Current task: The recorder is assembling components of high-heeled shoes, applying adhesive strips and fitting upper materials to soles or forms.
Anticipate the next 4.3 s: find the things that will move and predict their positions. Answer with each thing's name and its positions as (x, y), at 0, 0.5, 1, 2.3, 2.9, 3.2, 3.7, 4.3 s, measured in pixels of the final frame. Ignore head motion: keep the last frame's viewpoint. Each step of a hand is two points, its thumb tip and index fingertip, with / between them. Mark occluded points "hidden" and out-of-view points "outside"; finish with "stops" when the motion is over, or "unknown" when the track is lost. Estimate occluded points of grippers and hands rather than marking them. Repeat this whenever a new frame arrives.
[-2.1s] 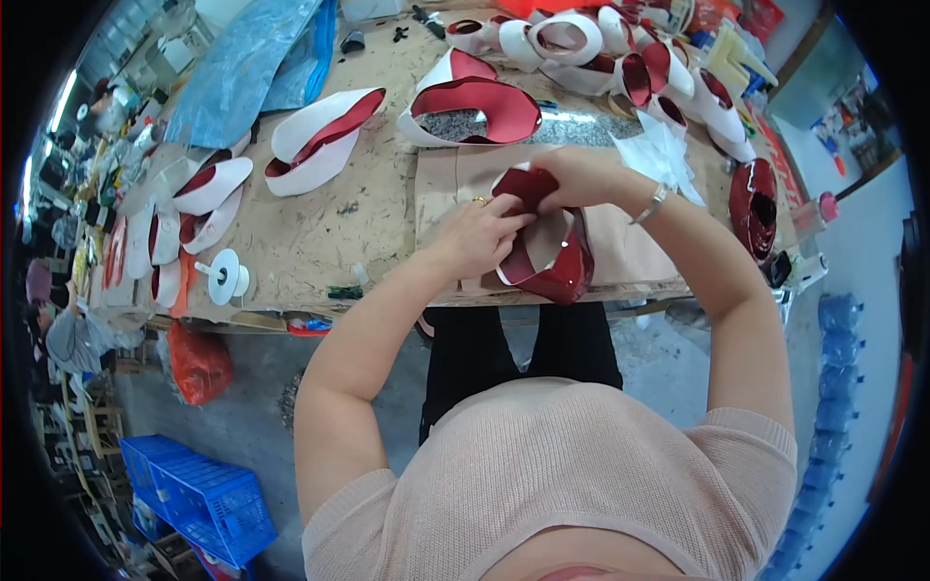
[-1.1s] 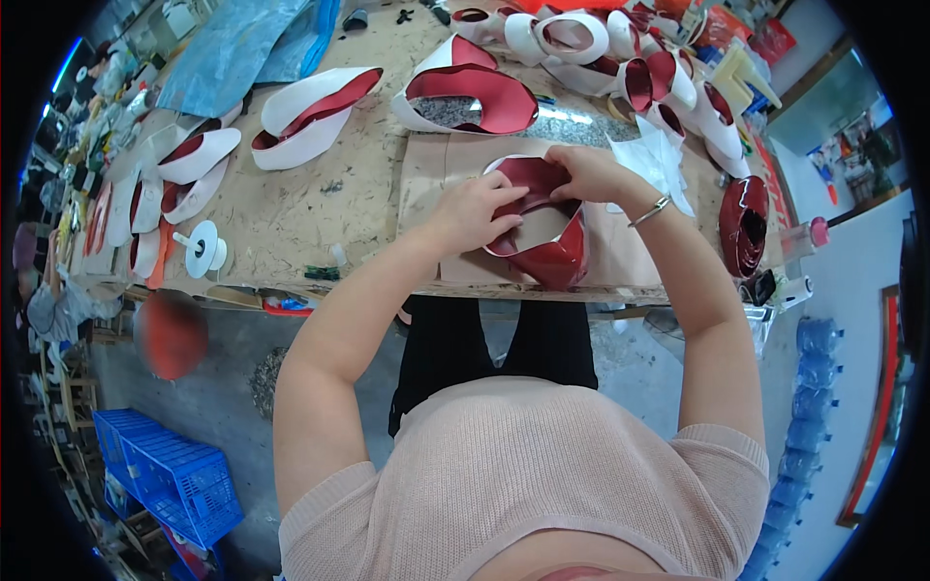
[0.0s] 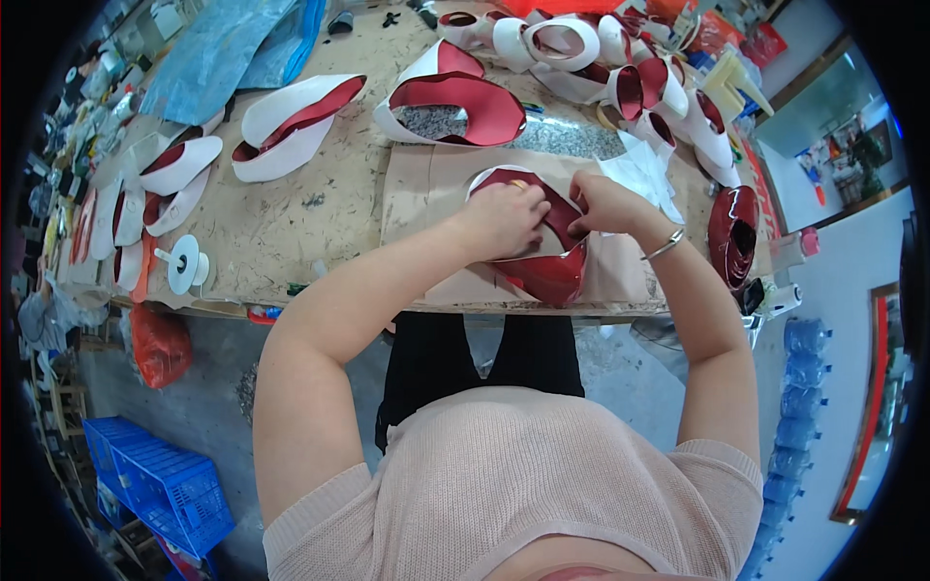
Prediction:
glossy red shoe upper: (538, 244) (538, 240) (517, 196) (753, 249) (735, 224) (737, 233) stops
red shoe upper with white backing: (450, 113) (450, 113) (450, 113) (450, 113) (450, 113) (450, 113) (471, 101) (497, 130)
red shoe upper with white backing: (443, 60) (443, 60) (443, 60) (443, 60) (443, 60) (443, 60) (461, 88) (482, 100)
left hand: (535, 242)/(547, 217) (539, 196)/(544, 170) (505, 269)/(502, 252) (554, 305)/(565, 270) (536, 299)/(548, 279) (545, 299)/(554, 280) (399, 128)/(411, 129) (424, 52)/(429, 51)
right hand: (573, 231)/(576, 200) (570, 229)/(577, 206) (531, 224)/(548, 190) (700, 308)/(709, 306) (690, 262)/(714, 247) (545, 178)/(550, 158) (528, 127)/(524, 120) (559, 209)/(552, 195)

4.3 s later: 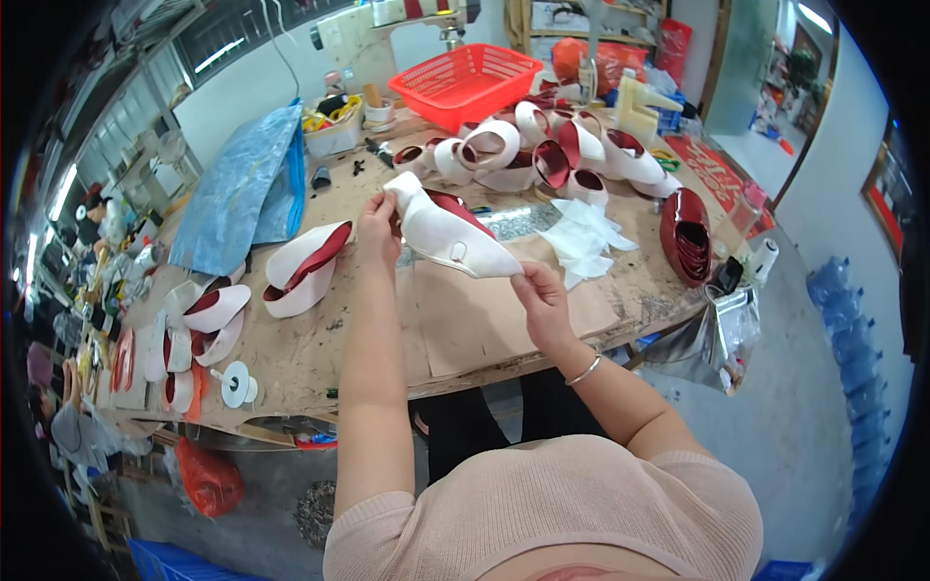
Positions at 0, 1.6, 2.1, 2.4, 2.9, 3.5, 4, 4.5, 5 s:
red shoe upper with white backing: (453, 235) (503, 269) (503, 269) (503, 269) (503, 269) (503, 269) (476, 281) stops
red shoe upper with white backing: (443, 215) (407, 190) stops
bunch of white adhesive patches: (584, 240) (598, 227) (594, 222) (602, 221) (615, 221) (588, 214) (593, 222) stops
single white adhesive patch: hidden hidden hidden (578, 264) (583, 263) (691, 234) (554, 318) (482, 324) (480, 323)
left hand: (390, 191)/(394, 188) (546, 228)/(526, 207) (567, 218)/(559, 211) (573, 232)/(577, 221) (573, 238)/(572, 236) (557, 253)/(566, 231) (493, 323)/(478, 272) (472, 336)/(464, 315) (468, 325)/(455, 301)
right hand: (514, 277)/(506, 269) (557, 236)/(561, 223) (572, 235)/(570, 237) (584, 231)/(581, 234) (600, 224)/(595, 226) (709, 228)/(702, 225) (573, 285)/(564, 290) (513, 307)/(514, 300) (511, 305)/(514, 291)

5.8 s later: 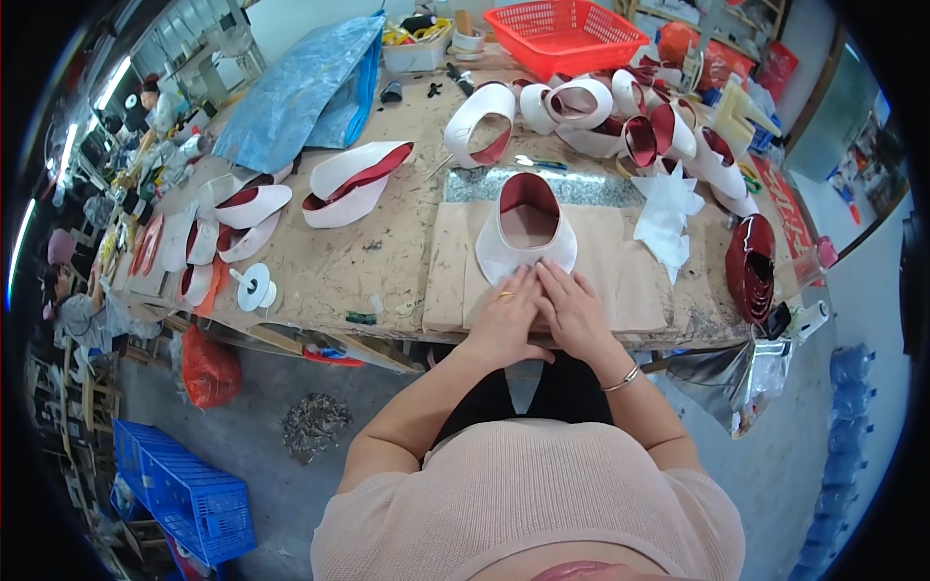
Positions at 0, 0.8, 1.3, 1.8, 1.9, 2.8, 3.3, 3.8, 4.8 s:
red shoe upper with white backing: (526, 232) (470, 271) (560, 258) (471, 267) (495, 277) (538, 248) (538, 254) (538, 243) (530, 244)
left hand: (545, 352)/(536, 276) (484, 240)/(480, 212) (489, 283)/(530, 257) (498, 264)/(521, 267) (519, 270)/(519, 281) (527, 278)/(537, 274) (509, 280)/(528, 276) (501, 252)/(524, 243) (466, 227)/(486, 207)
right hand: (541, 302)/(546, 267) (511, 311)/(495, 305) (577, 223)/(564, 223) (519, 281)/(523, 263) (556, 235)/(559, 228) (568, 245)/(567, 253) (564, 238)/(548, 244) (568, 256)/(550, 243) (538, 263)/(538, 222)

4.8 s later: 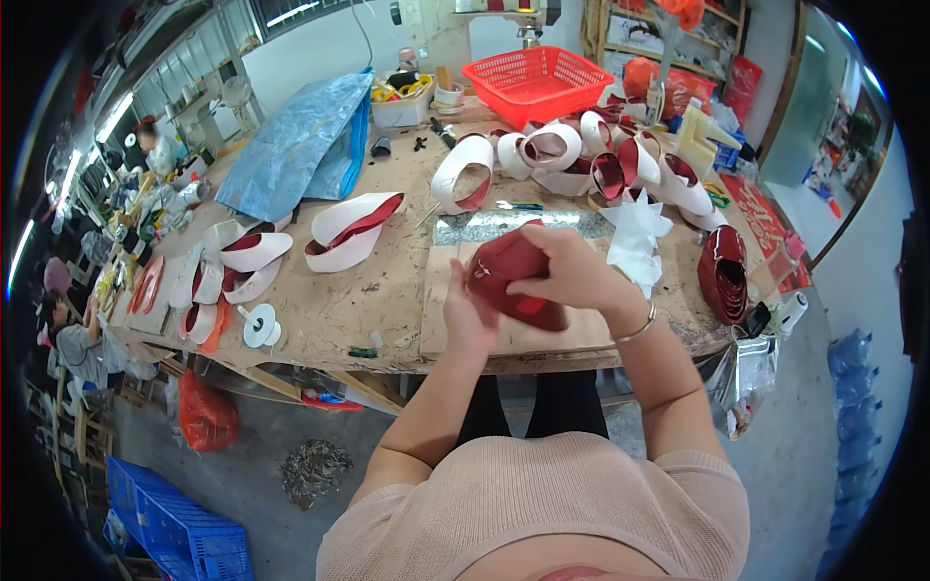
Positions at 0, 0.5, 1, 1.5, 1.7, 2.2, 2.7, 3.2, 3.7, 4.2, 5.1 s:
red shoe upper with white backing: (516, 276) (538, 258) (534, 267) (525, 251) (528, 246) (525, 241) (543, 249) (535, 251) (532, 261) (534, 257) (513, 258)
left hand: (458, 263)/(475, 246) (508, 320)/(516, 304) (526, 307)/(534, 293) (521, 296)/(523, 282) (525, 293)/(518, 279) (530, 299)/(515, 288) (550, 308)/(535, 295) (535, 310)/(532, 293) (507, 313)/(512, 297) (507, 303)/(511, 296) (492, 309)/(495, 294)
right hand: (522, 286)/(519, 252) (553, 319)/(551, 312) (554, 324)/(548, 312) (550, 294)/(552, 289) (546, 293)/(546, 285) (540, 297)/(541, 288) (556, 295)/(556, 283) (538, 336)/(546, 308) (537, 334)/(543, 309) (529, 333)/(536, 317) (518, 334)/(525, 310)

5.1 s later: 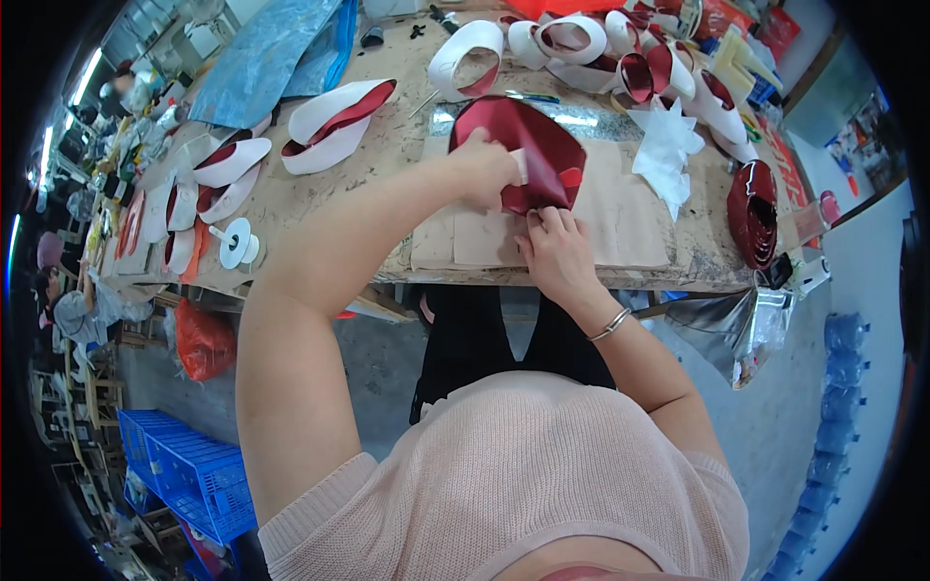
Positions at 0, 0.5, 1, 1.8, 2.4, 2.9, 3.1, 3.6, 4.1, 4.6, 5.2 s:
red shoe upper with white backing: (520, 153) (507, 159) (496, 162) (500, 162) (481, 171) (484, 190) (486, 190) (490, 170) (503, 166) (506, 166) (540, 150)
left hand: (494, 210)/(498, 193) (493, 216)/(492, 200) (477, 213)/(480, 195) (463, 210)/(470, 199) (462, 206)/(462, 198) (442, 213)/(438, 212) (446, 213)/(440, 210) (524, 252)/(507, 204) (550, 240)/(539, 200) (555, 243)/(534, 196) (510, 233)/(512, 230)
right hand: (524, 240)/(533, 214) (516, 237)/(524, 212) (505, 235)/(514, 210) (492, 236)/(499, 210) (473, 241)/(479, 213) (468, 243)/(476, 220) (462, 245)/(469, 217) (543, 231)/(540, 205) (566, 235)/(564, 222) (582, 175)/(579, 163) (547, 203)/(529, 177)

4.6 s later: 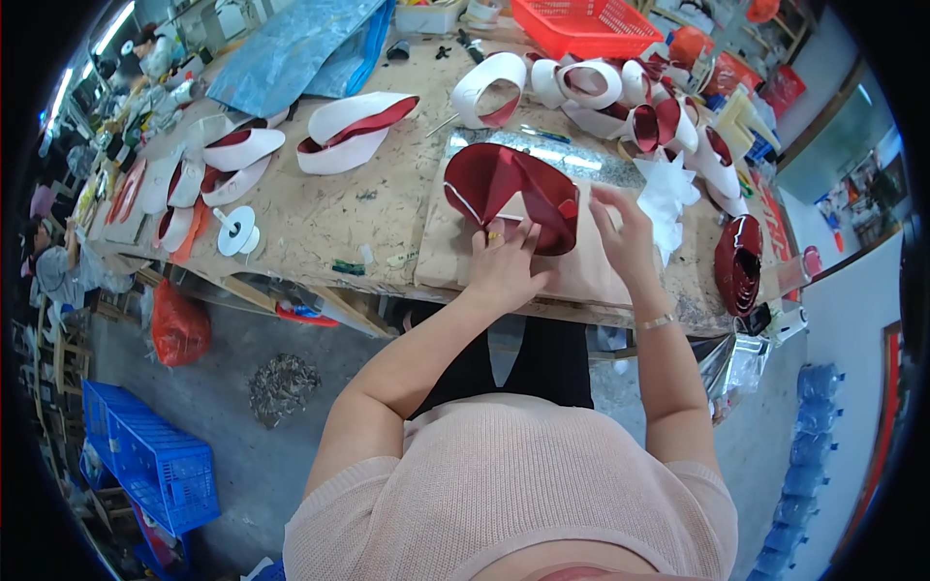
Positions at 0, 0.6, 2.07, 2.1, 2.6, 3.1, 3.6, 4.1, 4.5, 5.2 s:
red shoe upper with white backing: (511, 196) (547, 185) (546, 206) (545, 207) (541, 213) (540, 217) (538, 215) (531, 206) stops
left hand: (549, 275)/(534, 228) (509, 260)/(511, 257) (521, 305)/(504, 244) (520, 305)/(505, 246) (487, 220)/(495, 222) (492, 229)/(489, 226) (486, 217)/(493, 216) (510, 317)/(496, 270) (494, 319)/(490, 270) (497, 312)/(499, 267)
right hand: (583, 212)/(581, 201) (547, 236)/(533, 210) (536, 253)/(532, 239) (533, 253)/(528, 240) (532, 256)/(525, 252) (503, 271)/(498, 259) (495, 256)/(497, 253) (490, 259)/(498, 258) (491, 256)/(497, 261) (520, 256)/(526, 245)

